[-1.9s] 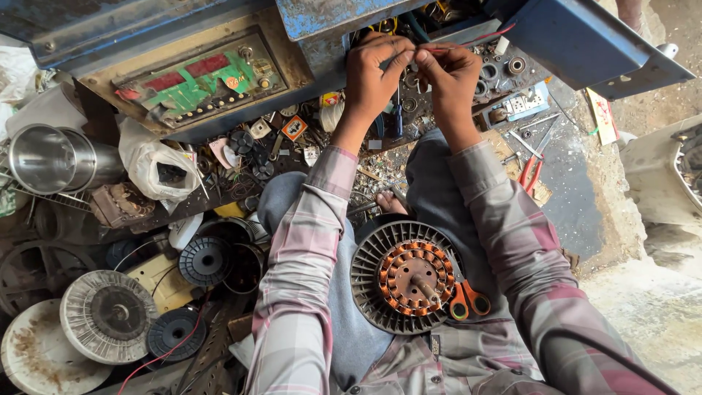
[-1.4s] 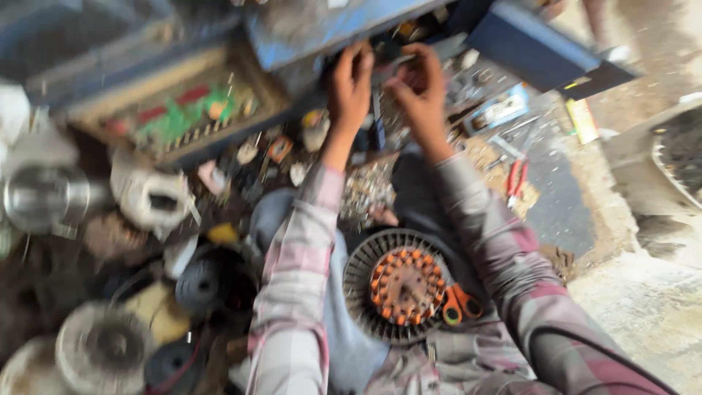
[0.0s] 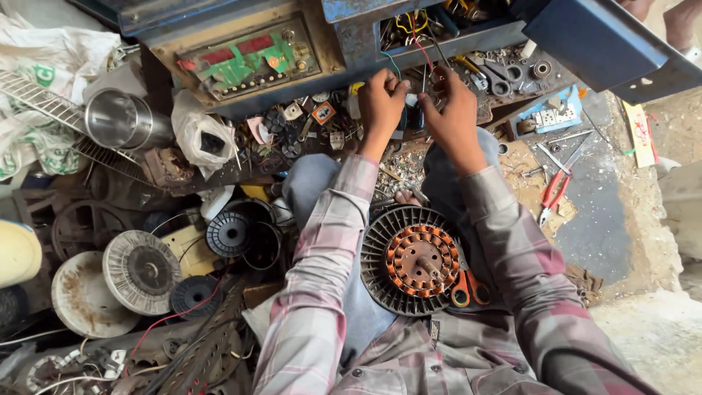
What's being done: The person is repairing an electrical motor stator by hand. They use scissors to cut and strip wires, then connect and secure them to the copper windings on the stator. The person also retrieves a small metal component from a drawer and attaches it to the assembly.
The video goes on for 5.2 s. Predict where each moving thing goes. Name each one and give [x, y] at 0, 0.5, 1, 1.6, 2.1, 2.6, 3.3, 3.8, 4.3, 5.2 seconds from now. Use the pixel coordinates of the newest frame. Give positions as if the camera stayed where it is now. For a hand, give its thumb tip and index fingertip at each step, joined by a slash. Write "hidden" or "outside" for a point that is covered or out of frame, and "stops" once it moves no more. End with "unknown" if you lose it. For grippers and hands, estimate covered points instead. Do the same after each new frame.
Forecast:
bunch of red, green and black wires: [422, 57] [422, 69] [422, 82] [422, 93] [421, 94] [427, 85] [429, 65] [455, 63] [470, 64] [464, 62]
left hand: [410, 83]/[393, 88] [424, 106]/[422, 97] [420, 89]/[414, 90] [427, 66]/[432, 71] [420, 62]/[425, 65] [430, 63]/[432, 62] [447, 74]/[442, 66] [451, 57]/[451, 48] [439, 63]/[454, 60] [440, 43]/[445, 38]
right hand: [423, 93]/[440, 62] [422, 66]/[418, 75] [423, 84]/[414, 97] [427, 97]/[413, 112] [423, 103]/[416, 114] [437, 92]/[434, 91] [458, 77]/[454, 63] [484, 64]/[478, 58] [486, 73]/[480, 76] [508, 76]/[507, 78]

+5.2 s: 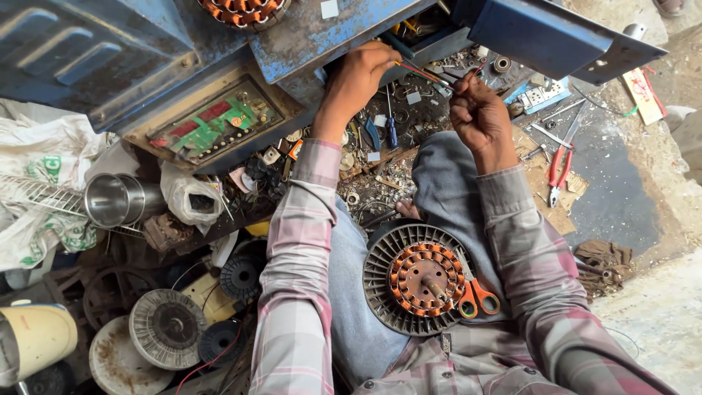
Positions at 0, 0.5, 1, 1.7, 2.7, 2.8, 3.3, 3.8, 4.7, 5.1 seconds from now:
orange-handled scissors: [473, 287] [473, 287] [473, 287] [473, 287] [485, 283] [491, 278] [404, 68] [404, 55] [394, 93] [398, 75]
bunch of red, green and black wires: [424, 74] [422, 66] [444, 77] [418, 65] [427, 45] [429, 44] [396, 50] [401, 49] [411, 48] [406, 39]
left hand: [395, 62]/[399, 56] [369, 52]/[365, 36] [424, 77]/[428, 76] [381, 54]/[384, 54] [392, 43]/[387, 42] [392, 43]/[387, 42] [391, 57]/[388, 51] [383, 62]/[393, 44] [386, 47]/[384, 36] [381, 40]/[378, 31]
right hand: [472, 76]/[472, 78] [473, 75]/[474, 75] [470, 75]/[466, 78] [468, 62]/[465, 59] [487, 300]/[493, 268] [499, 298]/[497, 270] [408, 75]/[402, 65] [403, 62]/[407, 49] [383, 106]/[388, 99] [394, 85]/[395, 97]

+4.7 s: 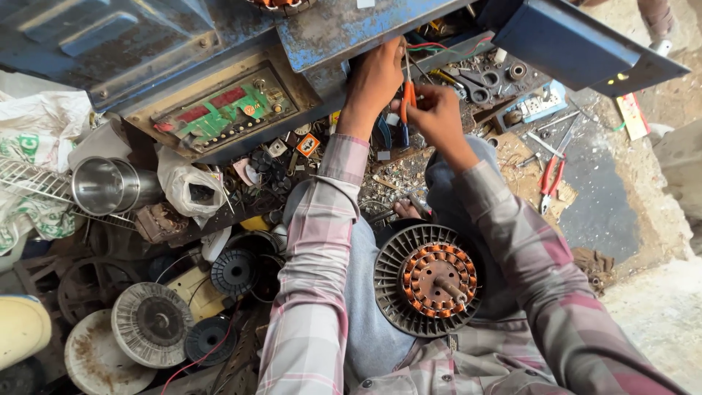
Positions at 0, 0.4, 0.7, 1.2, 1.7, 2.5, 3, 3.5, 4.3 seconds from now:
orange-handled scissors: [408, 92] [415, 74] [411, 72] [405, 74] [407, 62] [401, 75] [418, 67] [497, 261] [483, 274]
bunch of red, green and black wires: [428, 47] [424, 38] [421, 41] [426, 37] [426, 47] [408, 55] [397, 60] [419, 90] [412, 348]
left hand: [402, 45]/[401, 34] [399, 37]/[396, 28] [390, 37]/[392, 43] [391, 37]/[389, 36] [385, 32]/[393, 43] [389, 31]/[399, 30] [396, 35]/[406, 37] [411, 78]/[415, 70] [396, 337]/[343, 292]
right hand: [397, 105]/[402, 97] [411, 83]/[410, 96] [418, 71]/[405, 84] [396, 84]/[408, 94] [403, 65]/[403, 83] [388, 90]/[399, 89] [411, 90]/[420, 92] [487, 278]/[507, 263] [483, 287]/[484, 273]

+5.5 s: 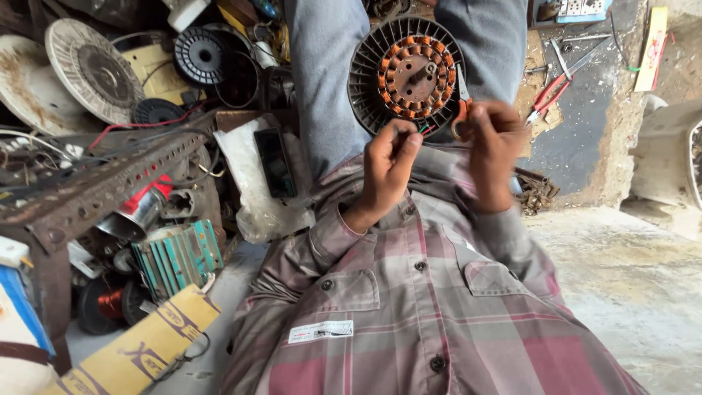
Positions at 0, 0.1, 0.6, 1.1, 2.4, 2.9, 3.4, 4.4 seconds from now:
orange-handled scissors: [464, 106] [464, 107] [470, 112] [445, 157] [437, 160] stops
left hand: [420, 136]/[422, 140] [414, 138]/[416, 139] [410, 134]/[411, 129] [423, 123]/[420, 116] [420, 139]/[422, 137] [420, 138]/[425, 141] [402, 124]/[409, 125] [416, 135]/[418, 127]
right hand: [469, 111]/[465, 110] [465, 111]/[471, 104] [468, 125]/[478, 111] [441, 175]/[448, 154] [441, 180]/[439, 144] [438, 175]/[439, 149] [436, 186]/[442, 158] [437, 179]/[438, 152]

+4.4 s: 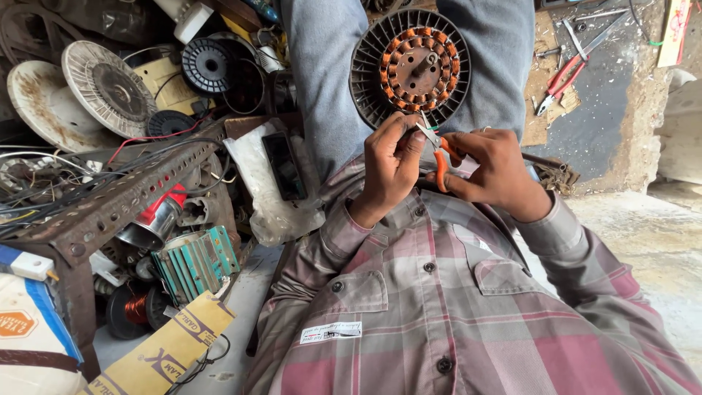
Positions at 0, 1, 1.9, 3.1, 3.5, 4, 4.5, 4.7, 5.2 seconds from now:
orange-handled scissors: [441, 153] [446, 154] [445, 159] [445, 153] [452, 150] [477, 116] stops
bunch of red, green and black wires: [423, 122] [432, 130] [428, 121] [434, 137] [431, 133] [435, 135] [274, 134] [305, 90] [442, 147]
left hand: [421, 130]/[422, 122] [426, 138]/[433, 142] [420, 123]/[424, 125] [430, 142]/[438, 151] [429, 141]/[439, 150] [427, 137]/[436, 143] [238, 77]/[249, 81] [295, 96]/[310, 90] [428, 145]/[438, 126]
right hand: [445, 174]/[444, 146] [447, 170]/[447, 143] [437, 185]/[441, 161] [441, 167]/[449, 137] [453, 160]/[454, 142] [470, 123]/[483, 122] [449, 138]/[462, 134] [450, 141]/[454, 131] [448, 162]/[456, 141]

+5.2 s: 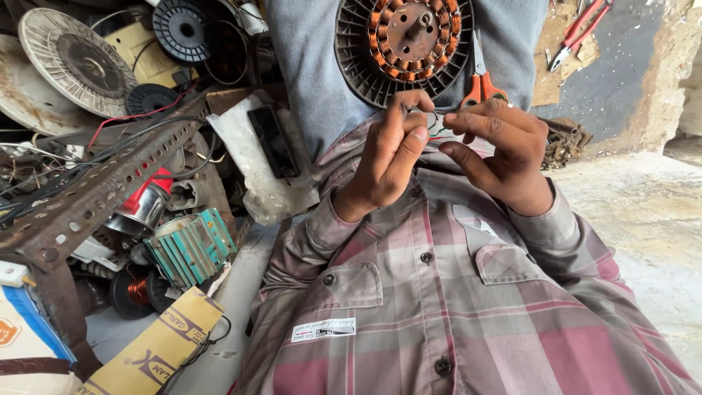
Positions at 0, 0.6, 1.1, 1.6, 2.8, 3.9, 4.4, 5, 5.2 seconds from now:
bunch of red, green and black wires: [437, 125] [418, 150] [455, 165] [453, 166] [453, 157] [450, 157] [455, 158] [442, 127] [433, 110]
left hand: [422, 123]/[433, 101] [415, 142]/[418, 122] [441, 163]/[443, 142] [438, 160]/[438, 148] [445, 156]/[444, 152] [446, 155]/[441, 151] [450, 156]/[450, 146] [439, 132]/[439, 124] [432, 107]/[440, 107]
right hand: [444, 140]/[453, 118] [591, 64]/[594, 55] [469, 148]/[469, 145] [474, 154]/[490, 124] [452, 158]/[450, 148] [464, 149]/[455, 153] [471, 155]/[465, 159] [468, 128]/[462, 118] [431, 126]/[427, 118]

